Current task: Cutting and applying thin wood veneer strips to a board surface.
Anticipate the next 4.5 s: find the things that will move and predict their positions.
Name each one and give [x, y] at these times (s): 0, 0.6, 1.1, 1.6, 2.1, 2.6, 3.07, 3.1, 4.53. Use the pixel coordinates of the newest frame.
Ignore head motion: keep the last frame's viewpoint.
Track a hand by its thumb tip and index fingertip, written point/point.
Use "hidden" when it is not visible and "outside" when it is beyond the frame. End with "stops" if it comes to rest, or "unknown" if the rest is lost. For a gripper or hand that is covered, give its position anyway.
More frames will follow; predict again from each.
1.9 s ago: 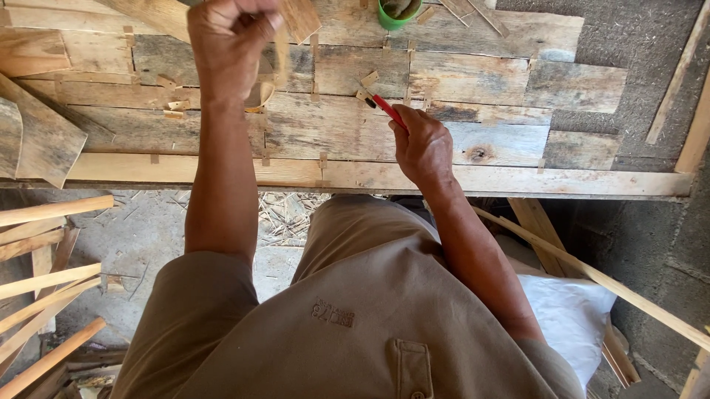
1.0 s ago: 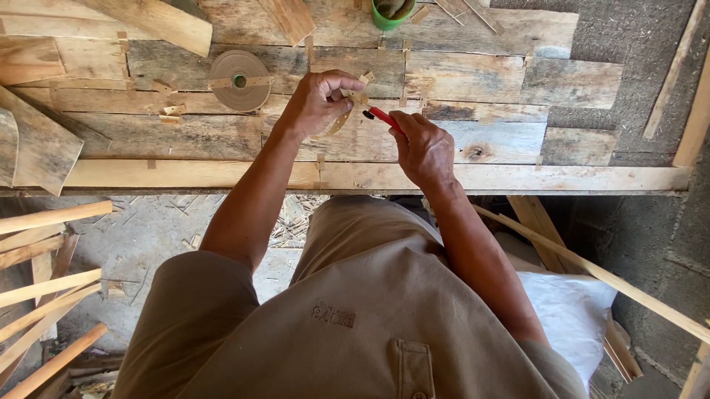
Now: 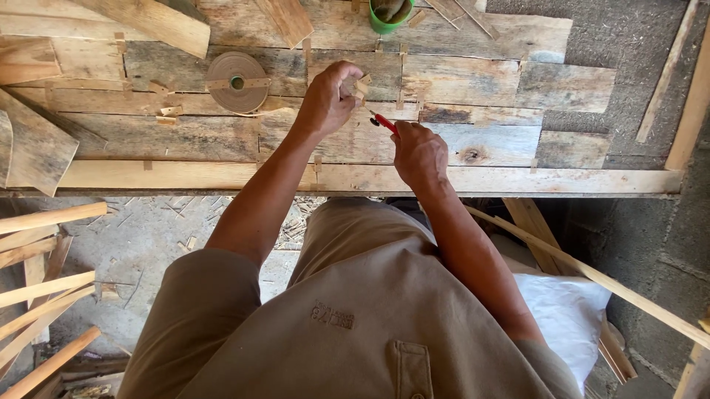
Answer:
long strip of brown paper tape: [284, 112] [342, 105] [343, 100] [343, 107] [344, 92] [345, 92] [263, 117] [263, 117] [344, 95]
left hand: [358, 100]/[359, 78] [348, 94]/[351, 79] [347, 104]/[353, 89] [348, 104]/[353, 91] [359, 101]/[360, 82] [351, 101]/[356, 83] [347, 105]/[352, 92] stops
right hand: [392, 135]/[399, 138] [396, 131]/[399, 127] [382, 129]/[385, 117] [381, 127]/[386, 118] [386, 133]/[393, 133] [396, 133]/[401, 136] [382, 131]/[386, 121] [381, 131]/[385, 120] [391, 134]/[399, 137]

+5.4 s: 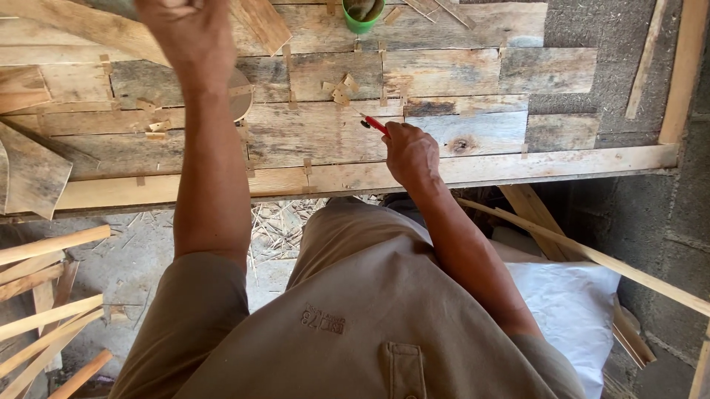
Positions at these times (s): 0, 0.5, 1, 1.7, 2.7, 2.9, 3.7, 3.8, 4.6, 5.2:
red utility knife: [378, 126] [385, 123] [368, 121] [362, 116] [365, 124] [363, 122] [361, 124] [361, 124] [338, 116] [334, 114]
long strip of brown paper tape: [273, 99] [241, 99] [239, 101] [238, 98] [234, 108] [234, 106] [234, 119] [233, 118] [234, 107] [234, 106]
right hand: [383, 135]/[391, 139] [390, 134]/[395, 136] [373, 131]/[375, 119] [368, 128]/[371, 117] [372, 134]/[378, 137] [369, 133]/[374, 131] [370, 134]/[374, 131] [369, 134]/[373, 131] [348, 127]/[351, 115] [345, 126]/[350, 122]

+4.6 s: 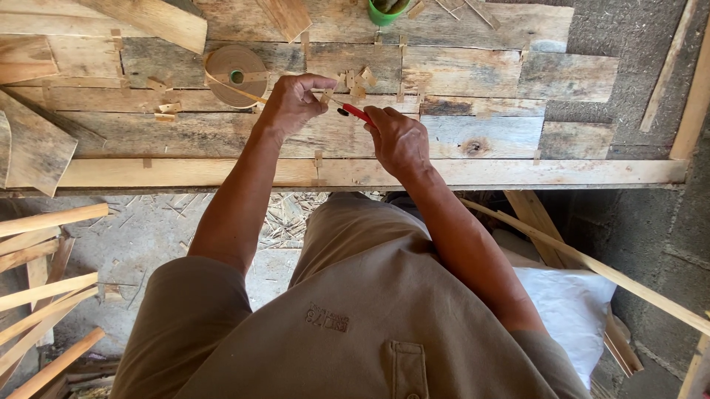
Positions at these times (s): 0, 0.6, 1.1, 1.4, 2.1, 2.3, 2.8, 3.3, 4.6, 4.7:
red utility knife: [358, 114] [353, 110] [361, 135] [344, 135] [363, 123] stops
long strip of brown paper tape: [246, 94] [246, 93] [242, 108] stops
small piece of brown paper tape: hidden hidden [333, 90] [324, 74] [335, 82] [360, 66] [386, 25] outside stops
left hand: [328, 106]/[333, 85] [329, 104]/[336, 85] [347, 93]/[342, 80] [328, 70]/[330, 62] [326, 81]/[327, 67] [354, 67]/[354, 41] [378, 20]/outside outside outside outside
right hand: [364, 123]/[368, 111] [360, 121]/[366, 117] [367, 144]/[374, 144] [348, 144]/[350, 133] [345, 114]/[347, 99] [377, 70]/[378, 55] [393, 28]/[392, 26] outside outside outside

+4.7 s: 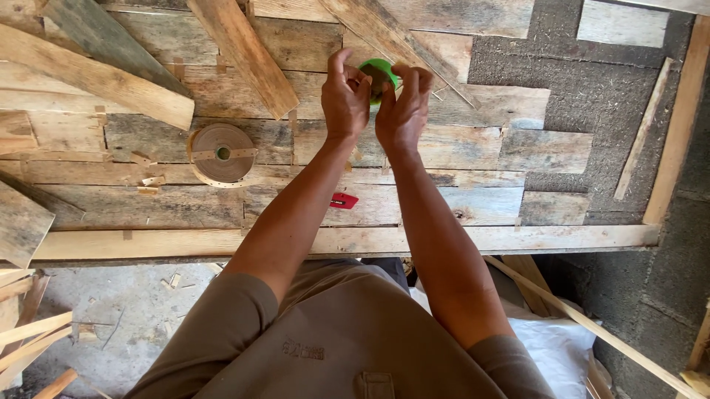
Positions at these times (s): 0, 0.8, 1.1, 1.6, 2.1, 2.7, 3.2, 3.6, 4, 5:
small piece of brown paper tape: [374, 81] [375, 82] [369, 79] [361, 78] [402, 139] [476, 176] [467, 167] stops
left hand: [367, 76]/[348, 50] [367, 73]/[352, 53] [367, 73]/[353, 57] [353, 73]/[337, 65] [397, 140]/[380, 128] [468, 220]/[463, 196] [475, 222]/[467, 195] stops
right hand: [388, 82]/[397, 71] [390, 92]/[398, 81] [381, 108]/[383, 67] [373, 107]/[386, 72] [411, 144]/[408, 147] [484, 171]/[484, 171] [470, 167]/[473, 168] [469, 169]/[471, 169] [472, 166]/[475, 166] [466, 170]/[484, 164]

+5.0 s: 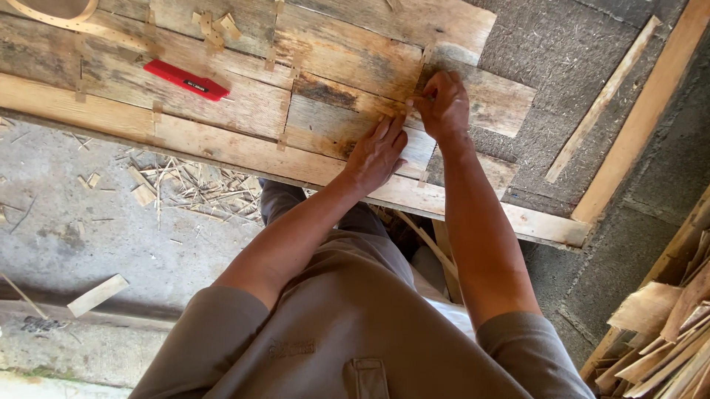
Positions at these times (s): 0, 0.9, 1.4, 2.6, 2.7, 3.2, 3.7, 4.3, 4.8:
left hand: [404, 163]/[402, 133] [412, 86]/[412, 38] [411, 83]/[411, 36] [413, 79]/[411, 33] [412, 78]/[411, 33] [410, 78]/[409, 33] [408, 81]/[410, 36] [416, 92]/[404, 36] [301, 202]/[278, 169]
right hand: [408, 100]/[428, 96] [420, 96]/[431, 90] [430, 43]/[449, 44] [431, 48]/[448, 45] [433, 41]/[448, 43] [424, 45]/[450, 41] [443, 69]/[447, 54] [518, 220]/[526, 220] [538, 192]/[550, 193]

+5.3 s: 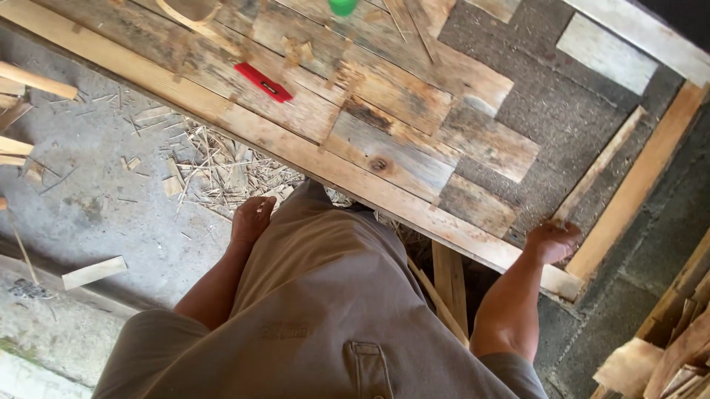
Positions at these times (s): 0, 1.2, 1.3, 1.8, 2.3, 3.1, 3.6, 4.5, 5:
wide wood veneer strip: [408, 17] [408, 17] [408, 17] [408, 17] [408, 17] [424, 15] [454, 49] [466, 129] [491, 175]
narrow wood veneer offcut: [422, 31] [422, 31] [422, 31] [433, 24] [445, 32] [445, 32] [445, 32] [445, 32] hidden
left hand: [272, 199]/[269, 202] [259, 74]/[261, 84] [257, 86]/[256, 94] [225, 88]/[225, 92] [223, 82]/[223, 87] [227, 77]/[227, 79] [289, 31]/[291, 27] [467, 185]/[476, 179] [493, 168]/[485, 134]
right hand: [557, 221]/[570, 227] [425, 95]/[435, 81] [427, 81]/[439, 61] [432, 51]/[439, 38] [456, 43]/[459, 28] [434, 18]/[426, 16] [455, 73]/[448, 67] [541, 203]/[519, 168] [595, 256]/[612, 255]

